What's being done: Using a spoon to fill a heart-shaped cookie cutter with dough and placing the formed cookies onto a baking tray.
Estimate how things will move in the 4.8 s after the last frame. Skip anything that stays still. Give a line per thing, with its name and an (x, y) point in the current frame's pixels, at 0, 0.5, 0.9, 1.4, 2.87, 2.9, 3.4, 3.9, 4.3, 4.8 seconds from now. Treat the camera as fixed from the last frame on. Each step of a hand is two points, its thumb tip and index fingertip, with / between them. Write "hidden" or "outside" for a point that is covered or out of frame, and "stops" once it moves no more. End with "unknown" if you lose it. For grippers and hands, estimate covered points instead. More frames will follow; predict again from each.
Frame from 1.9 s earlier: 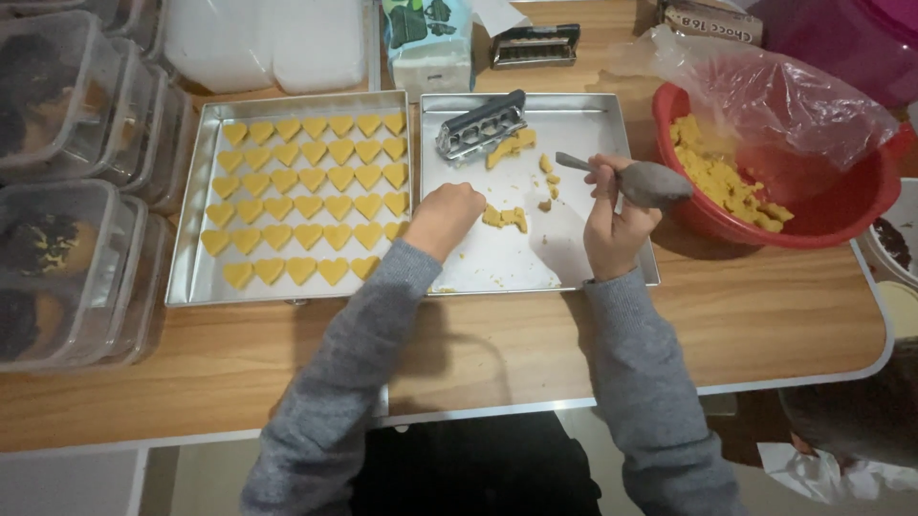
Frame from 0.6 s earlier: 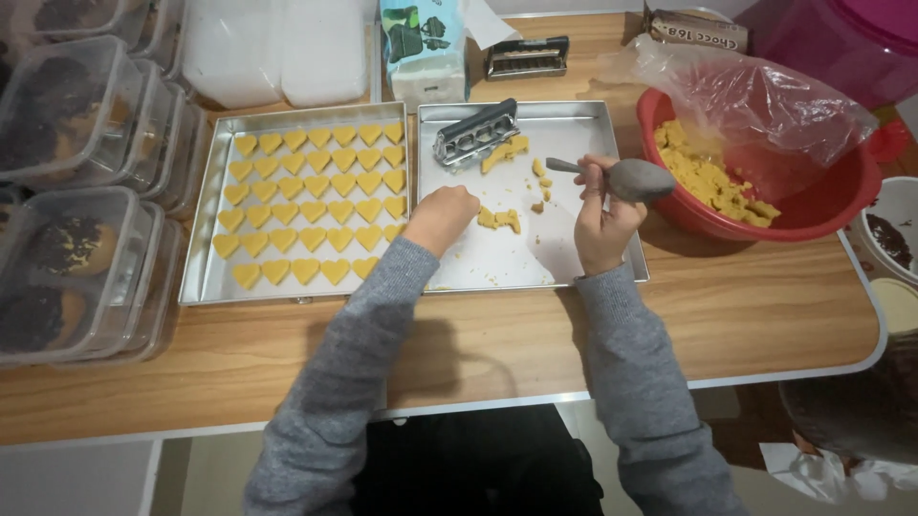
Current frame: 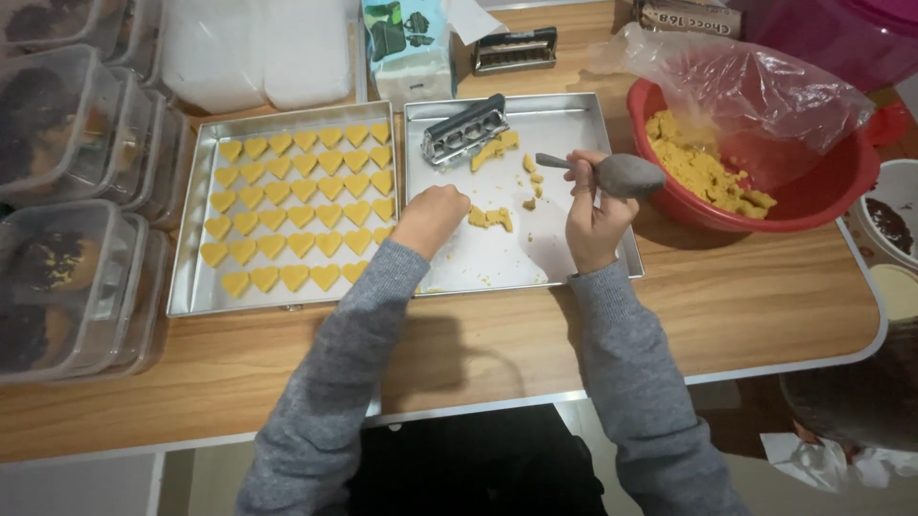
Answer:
metal spoon: (600, 171) (601, 171) (600, 170) (600, 170) (631, 163) (632, 162) (612, 164) (605, 167) stops
left hand: (437, 215)/(448, 222) (438, 216)/(448, 223) (438, 214)/(447, 222) (439, 214)/(447, 225) (436, 208)/(447, 203) (436, 208)/(447, 202) (449, 200)/(457, 198) (491, 163)/(512, 148) (484, 158)/(510, 149) (496, 152)/(513, 145)
right hand: (586, 160)/(576, 151) (586, 160)/(576, 153) (586, 160)/(576, 153) (586, 159)/(576, 152) (625, 151)/(614, 143) (626, 151)/(614, 143) (605, 157)/(593, 149) (594, 162)/(582, 152) stops

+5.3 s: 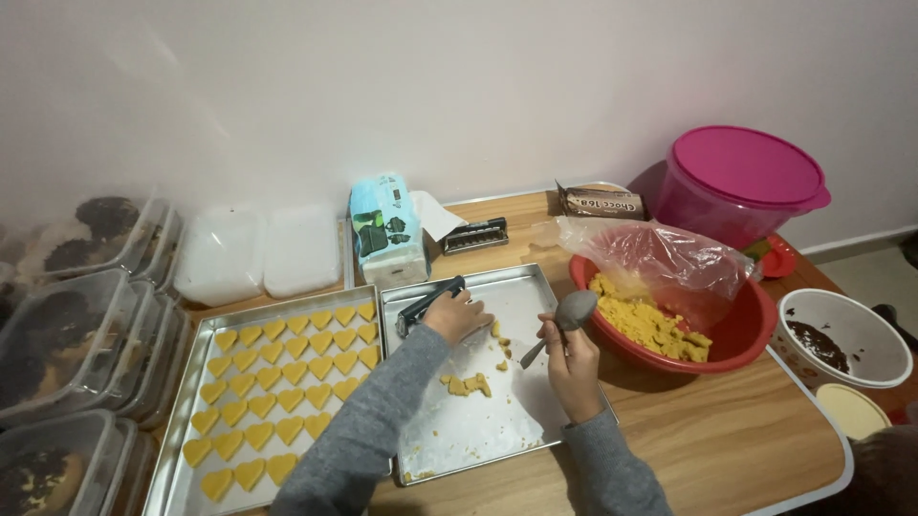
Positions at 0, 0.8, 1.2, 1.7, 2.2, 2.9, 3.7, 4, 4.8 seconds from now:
left hand: (449, 334)/(488, 321) (466, 330)/(476, 323) (471, 326)/(480, 312) (463, 336)/(465, 328) (450, 340)/(462, 325) (458, 343)/(475, 332) (425, 369)/(443, 357) (444, 364)/(466, 349) (491, 384)/(484, 361)

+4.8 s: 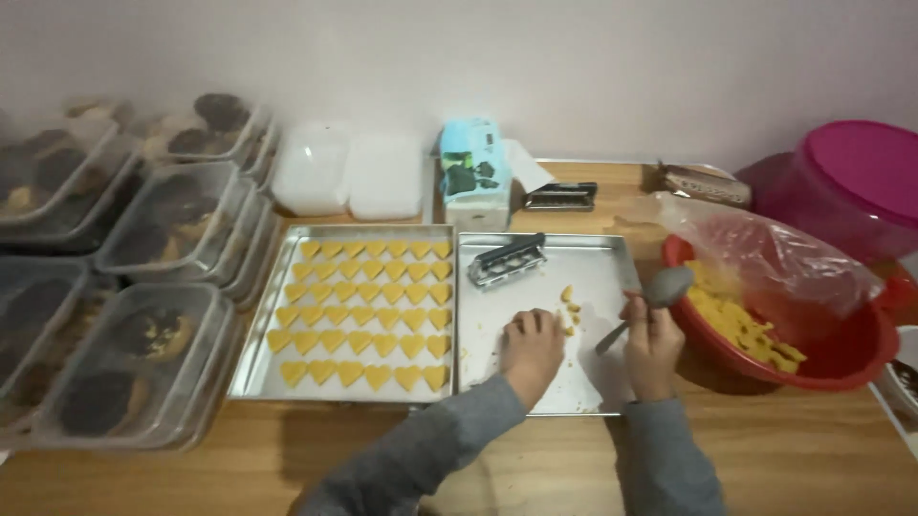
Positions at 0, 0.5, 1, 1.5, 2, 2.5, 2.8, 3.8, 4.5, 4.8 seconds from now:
metal spoon: (643, 307) (646, 308) (644, 309) (646, 308) (657, 304) (593, 338) (575, 346) stops
left hand: (552, 347)/(548, 324) (522, 347)/(549, 335) (515, 334)/(531, 340) (534, 332)/(543, 334) (530, 321)/(540, 316) (524, 417)/(527, 397) (526, 420)/(527, 405) stops
right hand: (640, 300)/(629, 299) (638, 301)/(626, 296) (639, 301)/(623, 295) (641, 301)/(626, 295) (653, 300)/(632, 296) (584, 335)/(537, 303) (578, 348)/(537, 318) (559, 356)/(525, 324) (561, 360)/(536, 330) (538, 357)/(528, 328)

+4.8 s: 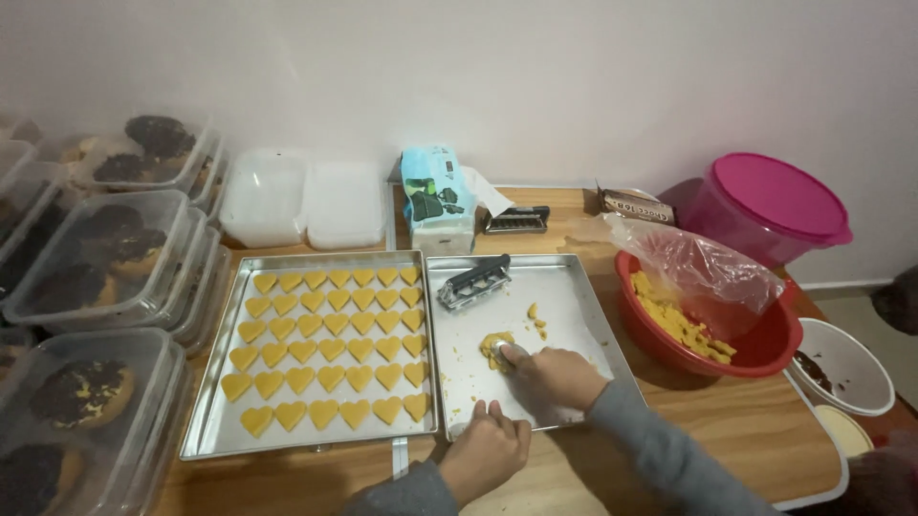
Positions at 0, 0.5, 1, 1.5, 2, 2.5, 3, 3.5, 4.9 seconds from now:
metal spoon: (546, 367) (543, 356) (552, 366) (547, 376) (544, 369) (553, 381) (546, 370) (542, 359) (527, 358)
right hand: (513, 376)/(499, 348) (529, 360)/(506, 346) (532, 369)/(514, 355) (516, 389)/(503, 359) (522, 375)/(505, 344) (524, 389)/(510, 356) (517, 372)/(535, 394) (522, 367)/(503, 353) (518, 370)/(500, 358)

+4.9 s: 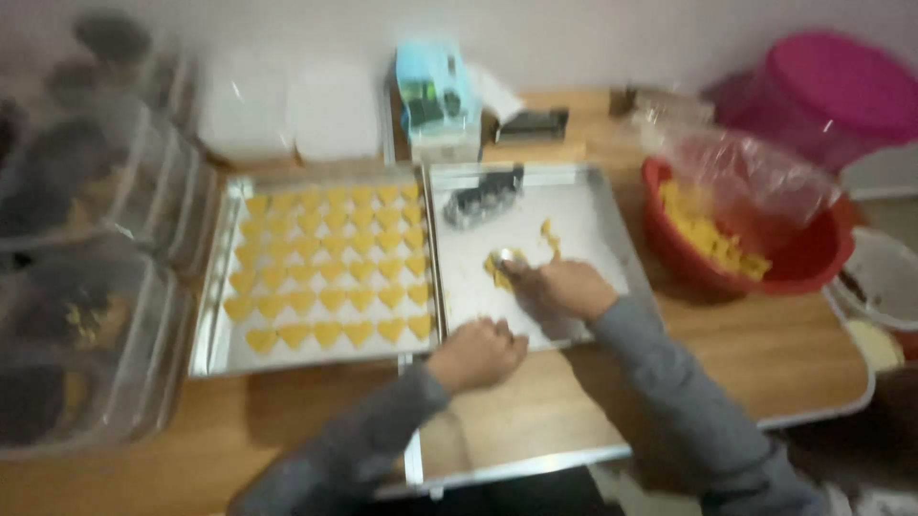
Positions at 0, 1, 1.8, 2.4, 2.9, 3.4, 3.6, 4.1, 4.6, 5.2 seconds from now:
left hand: (514, 348)/(509, 347) (519, 353)/(504, 347) (521, 357)/(505, 349) (522, 354)/(506, 347) (523, 356)/(505, 347) (527, 353)/(508, 349) stops

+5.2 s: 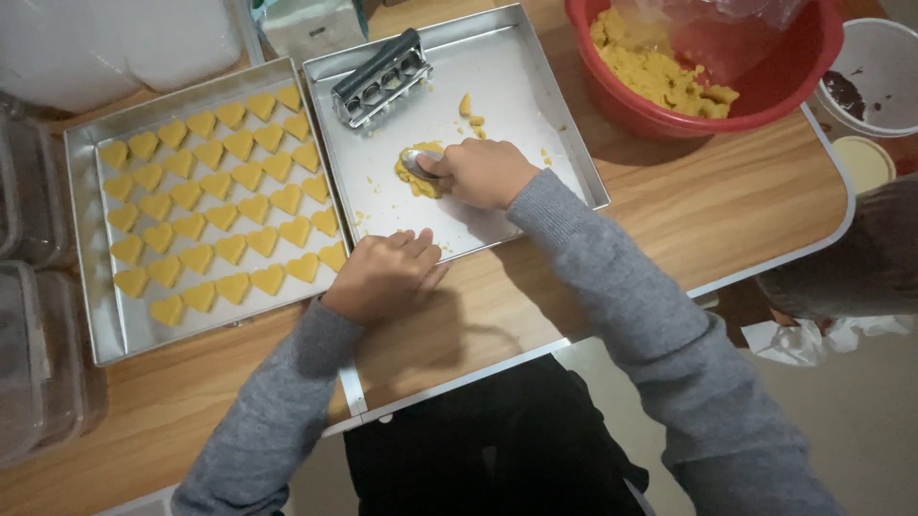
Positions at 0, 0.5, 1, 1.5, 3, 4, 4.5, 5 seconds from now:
right hand: (444, 184)/(431, 171) (444, 185)/(432, 172) (444, 185)/(432, 173) (445, 186)/(434, 173) (446, 184)/(423, 163) (453, 192)/(421, 162) (432, 181)/(401, 177) (432, 187)/(417, 190)

